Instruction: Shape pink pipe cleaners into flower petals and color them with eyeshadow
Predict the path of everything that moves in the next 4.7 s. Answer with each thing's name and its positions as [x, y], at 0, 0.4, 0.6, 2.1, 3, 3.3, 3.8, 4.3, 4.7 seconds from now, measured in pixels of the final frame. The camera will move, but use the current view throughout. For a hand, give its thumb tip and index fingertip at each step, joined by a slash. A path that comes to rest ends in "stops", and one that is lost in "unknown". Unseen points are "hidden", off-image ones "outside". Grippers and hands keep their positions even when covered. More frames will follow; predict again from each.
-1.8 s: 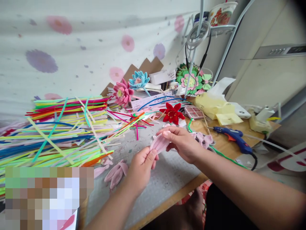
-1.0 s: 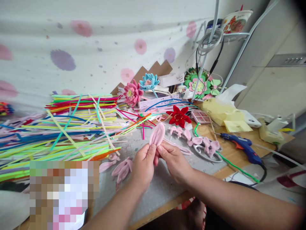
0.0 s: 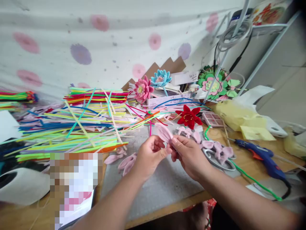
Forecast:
pink pipe cleaner petal: [164, 134] [162, 140] [162, 141] [170, 160] [173, 164] [172, 165] stops
left hand: [171, 147]/[165, 146] [164, 143]/[165, 142] [166, 145]/[165, 143] [176, 148]/[178, 151] [181, 155]/[176, 161] [181, 157]/[176, 158] [178, 154]/[174, 156] [179, 155]/[177, 158] [177, 154]/[175, 157]
right hand: [171, 137]/[170, 146] [171, 141]/[176, 153] [172, 142]/[179, 153] [177, 163]/[165, 146] [177, 154]/[175, 155] [177, 157]/[176, 156] [181, 150]/[181, 151] [175, 148]/[173, 145] [176, 154]/[168, 139]

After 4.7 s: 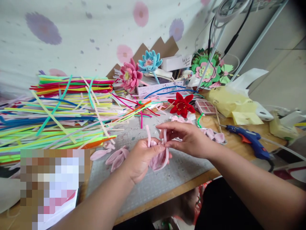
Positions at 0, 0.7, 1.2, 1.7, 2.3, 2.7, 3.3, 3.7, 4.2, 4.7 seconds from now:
pink pipe cleaner petal: [159, 158] [158, 163] [165, 164] [165, 165] [160, 166] [160, 162] [158, 159] [157, 161] [156, 159] [156, 157]
left hand: [167, 145]/[165, 149] [171, 153]/[169, 152] [167, 150]/[176, 152] [171, 152]/[173, 154] [169, 150]/[168, 155] [168, 149]/[171, 151] [168, 146]/[168, 156] [167, 148]/[171, 153] [167, 147]/[165, 153] [166, 143]/[163, 154]
right hand: [166, 146]/[156, 130] [162, 150]/[147, 149] [167, 149]/[159, 150] [166, 149]/[164, 149] [163, 152]/[167, 150] [164, 149]/[167, 149] [167, 149]/[164, 149] [168, 147]/[167, 151] [166, 147]/[163, 147] [171, 139]/[167, 141]

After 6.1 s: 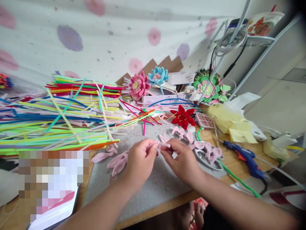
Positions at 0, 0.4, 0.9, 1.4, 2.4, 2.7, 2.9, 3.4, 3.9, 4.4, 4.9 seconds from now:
pink pipe cleaner petal: [156, 148] [156, 149] [164, 158] [148, 140] [156, 155] [159, 152] [163, 153] [169, 163] [165, 165] [161, 154] [158, 164]
left hand: [157, 144]/[158, 152] [158, 149]/[157, 157] [168, 154]/[169, 164] [153, 139]/[152, 148] [162, 145]/[160, 156] [158, 151]/[159, 158] [161, 155]/[162, 159] [173, 162]/[173, 171] [173, 161]/[171, 169] [163, 154]/[165, 161] [168, 152]/[165, 159]
right hand: [163, 150]/[164, 154] [163, 149]/[160, 152] [167, 151]/[169, 154] [162, 156]/[157, 158] [168, 152]/[165, 157] [167, 150]/[164, 155] [167, 150]/[167, 154] [173, 152]/[170, 152] [173, 164]/[167, 158] [163, 153]/[167, 154] [173, 155]/[163, 151]

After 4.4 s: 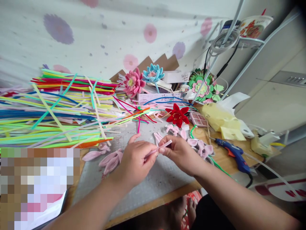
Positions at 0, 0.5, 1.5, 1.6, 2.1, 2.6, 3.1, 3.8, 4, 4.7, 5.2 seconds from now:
pink pipe cleaner petal: [154, 151] [150, 161] [152, 150] [151, 145] [152, 142] [151, 141] [150, 139] [154, 132] [156, 136] [164, 146] [164, 147]
left hand: [156, 151]/[157, 158] [160, 149]/[158, 156] [158, 152]/[156, 150] [156, 148]/[152, 152] [154, 141]/[152, 143] [146, 133]/[147, 137] [145, 132]/[145, 136] [154, 140]/[154, 145] [155, 142]/[156, 147] [166, 159]/[169, 167] [165, 158]/[168, 167]
right hand: [155, 150]/[159, 151] [165, 152]/[155, 148] [161, 148]/[163, 148] [163, 145]/[165, 145] [160, 151]/[162, 154] [157, 149]/[161, 154] [155, 147]/[159, 152] [153, 145]/[154, 151] [158, 138]/[158, 141] [160, 140]/[162, 152] [161, 140]/[163, 157]

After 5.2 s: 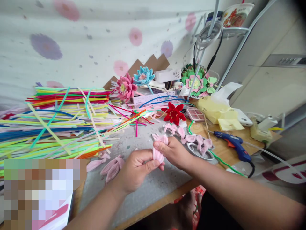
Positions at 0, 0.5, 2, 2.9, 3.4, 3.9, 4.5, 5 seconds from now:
pink pipe cleaner petal: [160, 149] [160, 149] [160, 141] outside [174, 222] [167, 224] [147, 181] [147, 172]
left hand: [162, 160]/[165, 168] [160, 160]/[165, 167] [161, 153]/[164, 149] outside/[176, 209] [187, 206]/[177, 211] [183, 215]/[176, 229] [157, 176]/[154, 193] [151, 168]/[150, 186]
right hand: [155, 142]/[160, 158] [158, 139]/[166, 150] [172, 137]/[164, 146] outside outside outside [161, 206]/[168, 213] [158, 196]/[158, 202]

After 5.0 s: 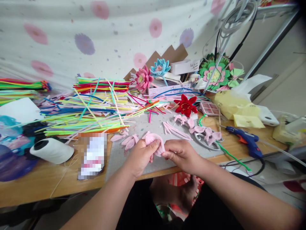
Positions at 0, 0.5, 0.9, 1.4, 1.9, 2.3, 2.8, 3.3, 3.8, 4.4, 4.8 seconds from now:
pink pipe cleaner petal: [155, 142] [153, 144] [155, 147] [154, 150] [153, 143] [153, 146] [152, 149] [152, 146] [154, 152] [179, 160] [205, 179]
left hand: [159, 140]/[157, 153] [159, 137]/[154, 150] [158, 139]/[157, 150] [159, 143]/[156, 152] [163, 141]/[160, 153] [163, 146]/[159, 157] [155, 136]/[152, 150] [159, 143]/[154, 155] [153, 141]/[144, 154] [194, 185]/[192, 165] [197, 198]/[202, 189]
right hand: [162, 156]/[161, 162] [160, 154]/[157, 160] [160, 154]/[159, 160] [161, 156]/[158, 164] [160, 158]/[159, 164] [158, 159]/[153, 164] [157, 157]/[153, 165] [156, 157]/[159, 167] [158, 163]/[161, 171] [192, 190]/[183, 187] [241, 226]/[210, 208]

